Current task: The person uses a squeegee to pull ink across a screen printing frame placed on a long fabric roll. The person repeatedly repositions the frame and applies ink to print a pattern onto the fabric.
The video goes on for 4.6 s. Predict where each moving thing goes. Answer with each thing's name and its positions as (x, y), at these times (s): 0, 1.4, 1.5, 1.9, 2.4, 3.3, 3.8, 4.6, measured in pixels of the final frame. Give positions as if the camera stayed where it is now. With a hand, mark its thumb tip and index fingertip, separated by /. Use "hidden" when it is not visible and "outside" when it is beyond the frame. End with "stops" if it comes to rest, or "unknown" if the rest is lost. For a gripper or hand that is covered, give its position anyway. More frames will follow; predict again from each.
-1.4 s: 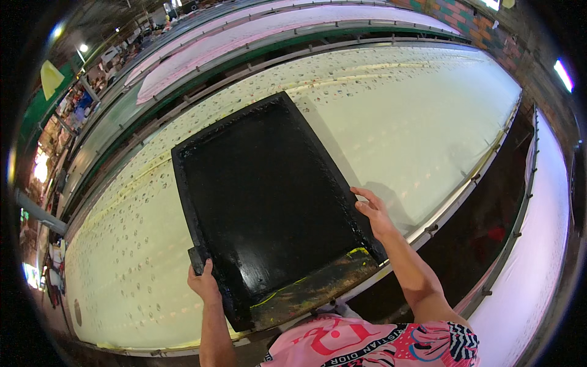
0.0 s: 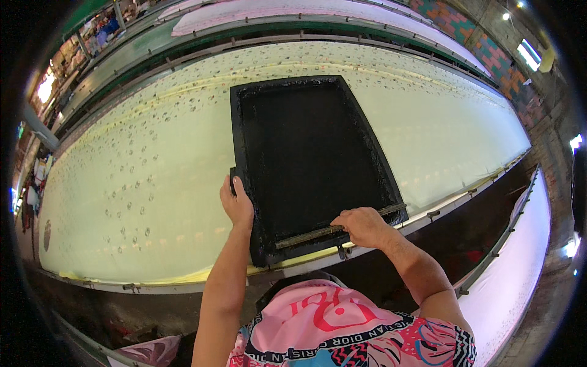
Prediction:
black screen printing frame: (312, 161) (299, 148) (298, 147) (301, 152) (308, 162) (311, 161) (314, 152) (324, 148)
ink-stained wooden squeegee: (339, 228) (291, 89) (294, 87) (300, 94) (324, 165) (345, 232) (330, 239) (339, 237)
left hand: (236, 178)/(229, 176) (228, 192)/(224, 187) (228, 193)/(223, 188) (228, 191)/(225, 187) (235, 182)/(226, 178) (239, 186)/(226, 190) (228, 191)/(219, 196) (230, 189)/(226, 190)
right hand: (347, 232)/(334, 225) (293, 91)/(285, 88) (296, 91)/(287, 86) (303, 94)/(296, 93) (327, 167)/(319, 165) (355, 231)/(350, 211) (375, 178)/(376, 159) (390, 162)/(387, 150)

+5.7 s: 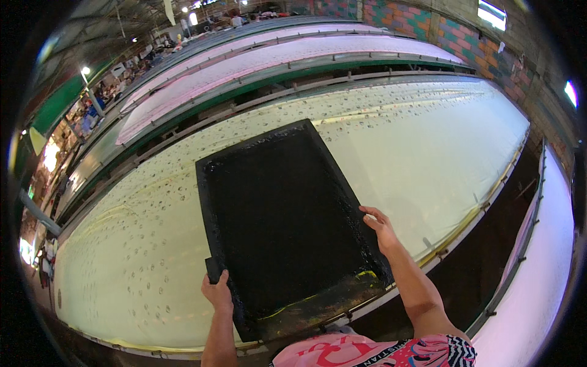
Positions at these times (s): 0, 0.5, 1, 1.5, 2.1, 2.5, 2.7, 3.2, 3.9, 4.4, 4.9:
black screen printing frame: (284, 225) (303, 218) (303, 226) (299, 230) (299, 227) (293, 224) (292, 221) (293, 223) (303, 234) (305, 233) (309, 225)
ink-stained wooden squeegee: (321, 307) (339, 297) (338, 297) (336, 291) (310, 247) (281, 180) (275, 164) (280, 158) (320, 252) (337, 299) (334, 297)
left hand: (224, 272)/(220, 272) (242, 268)/(235, 269) (246, 268)/(238, 269) (240, 259)/(230, 256) (233, 266)/(229, 258) (230, 274)/(224, 266) (230, 275)/(223, 268) (231, 275)/(225, 269) (242, 263)/(226, 259) (244, 262)/(225, 258) (233, 266)/(227, 274)
right hand: (362, 217)/(359, 209) (382, 214)/(377, 204) (355, 302)/(340, 297) (344, 294)/(332, 289) (313, 251)/(300, 246) (283, 183)/(274, 181) (277, 166)/(269, 164) (283, 160)/(275, 159) (325, 254)/(313, 253) (333, 313)/(329, 295) (374, 256)/(371, 241)

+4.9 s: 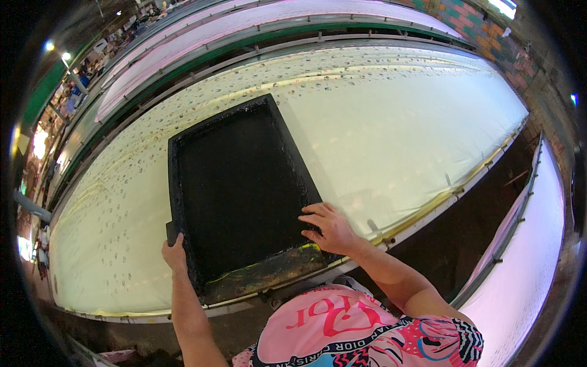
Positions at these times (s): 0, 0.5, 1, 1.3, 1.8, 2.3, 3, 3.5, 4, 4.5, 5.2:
black screen printing frame: (243, 195) (243, 193) (242, 188) (249, 187) (340, 145) (402, 124) (414, 122) (401, 135) (412, 132) (412, 131) (404, 126)
ink-stained wooden squeegee: (266, 272) (266, 278) (267, 277) (269, 274) (369, 221) (435, 190) (446, 184) (446, 184) (443, 178) (426, 157) (374, 89)
left hand: (180, 234)/(176, 241) (180, 238)/(176, 245) (179, 239)/(178, 244) (177, 233)/(177, 236) (253, 189)/(246, 192) (349, 164)/(342, 171) (371, 160)/(362, 166) (369, 163)/(358, 172) (371, 149)/(355, 153) (371, 153)/(356, 153) (378, 157)/(359, 160)
right hand: (303, 235)/(300, 218) (308, 203)/(309, 184) (322, 188)/(318, 178) (324, 173)/(318, 161) (404, 131)/(394, 123) (449, 123)/(440, 120) (459, 127)/(450, 123) (458, 190)/(451, 184) (451, 179)/(441, 176) (431, 161)/(422, 154) (378, 90)/(369, 87)

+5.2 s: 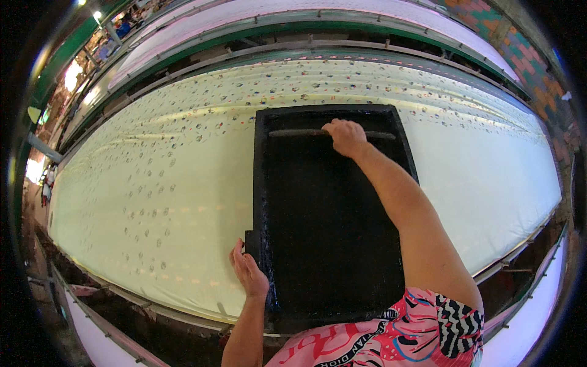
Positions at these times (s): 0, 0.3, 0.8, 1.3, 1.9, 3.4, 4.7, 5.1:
black screen printing frame: (335, 209) (333, 205) (338, 210) (340, 224) (342, 216) (354, 214) (493, 187) (496, 189)
ink-stained wooden squeegee: (332, 133) (336, 118) (343, 148) (354, 258) (353, 305) (349, 309) (495, 255) (500, 253)
left hand: (245, 253)/(240, 239) (246, 256)/(239, 244) (244, 249)/(239, 239) (253, 239)/(243, 229) (260, 235)/(240, 226) (245, 240)/(239, 238) (454, 215)/(446, 213) (459, 217)/(452, 214)
right hand: (337, 137)/(326, 129) (344, 123)/(331, 115) (349, 149)/(339, 145) (362, 260)/(348, 253) (343, 323)/(346, 301) (430, 249)/(428, 232) (518, 209)/(514, 201) (521, 211)/(516, 202)

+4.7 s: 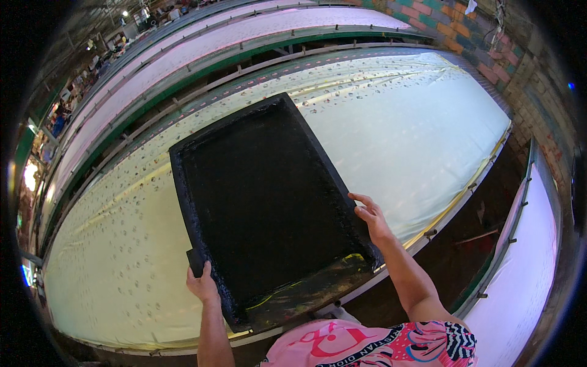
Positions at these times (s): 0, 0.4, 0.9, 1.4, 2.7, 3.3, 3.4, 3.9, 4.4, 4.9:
black screen printing frame: (266, 206) (281, 204) (284, 205) (283, 217) (275, 206) (275, 203) (274, 204) (284, 213) (287, 216) (288, 208)
ink-stained wooden squeegee: (310, 293) (324, 286) (326, 284) (324, 273) (258, 152) (256, 135) (256, 136) (281, 186) (322, 265) (330, 283)
left hand: (206, 262)/(200, 260) (219, 261)/(212, 259) (228, 256)/(220, 257) (225, 248)/(216, 247) (214, 265)/(210, 258) (216, 268)/(210, 262) (216, 268)/(209, 261) (214, 259)/(208, 254) (224, 249)/(207, 248) (223, 251)/(211, 254)
right hand: (354, 209)/(349, 195) (369, 205)/(361, 194) (347, 293)/(332, 283) (333, 275)/(319, 271) (263, 156)/(251, 151) (261, 137)/(249, 133) (261, 137)/(251, 135) (287, 185)/(280, 185) (325, 267)/(313, 264) (338, 283)/(332, 266)

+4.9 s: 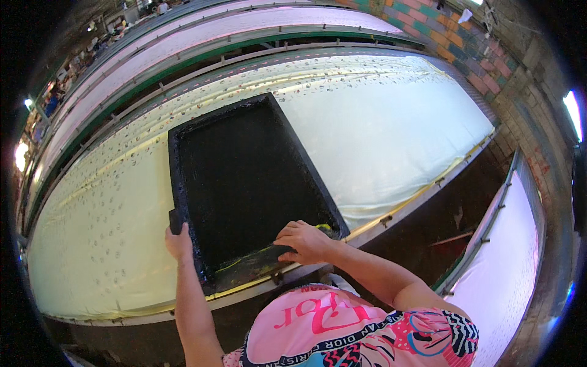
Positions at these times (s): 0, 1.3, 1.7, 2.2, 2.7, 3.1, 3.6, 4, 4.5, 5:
black screen printing frame: (248, 188) (248, 184) (275, 167) (361, 129) (392, 122) (397, 120) (385, 133) (390, 131) (400, 131) (398, 128)
ink-stained wooden squeegee: (275, 258) (275, 265) (302, 246) (392, 193) (426, 177) (431, 174) (419, 188) (430, 168) (429, 172) (406, 143)
left hand: (184, 224)/(174, 226) (180, 231)/(176, 236) (191, 216)/(187, 217) (291, 164)/(280, 165) (350, 155)/(342, 158) (360, 153)/(351, 154) (361, 156)/(354, 158) (361, 152)/(350, 159) (364, 143)/(349, 144) (363, 146)/(350, 146)
right hand: (283, 258)/(278, 242) (330, 174)/(319, 171) (355, 143)/(341, 139) (414, 122)/(402, 121) (437, 123)/(426, 123) (441, 123)/(430, 123) (440, 154)/(435, 142) (437, 172)/(430, 166) (436, 173)/(426, 169) (410, 144)/(401, 139)

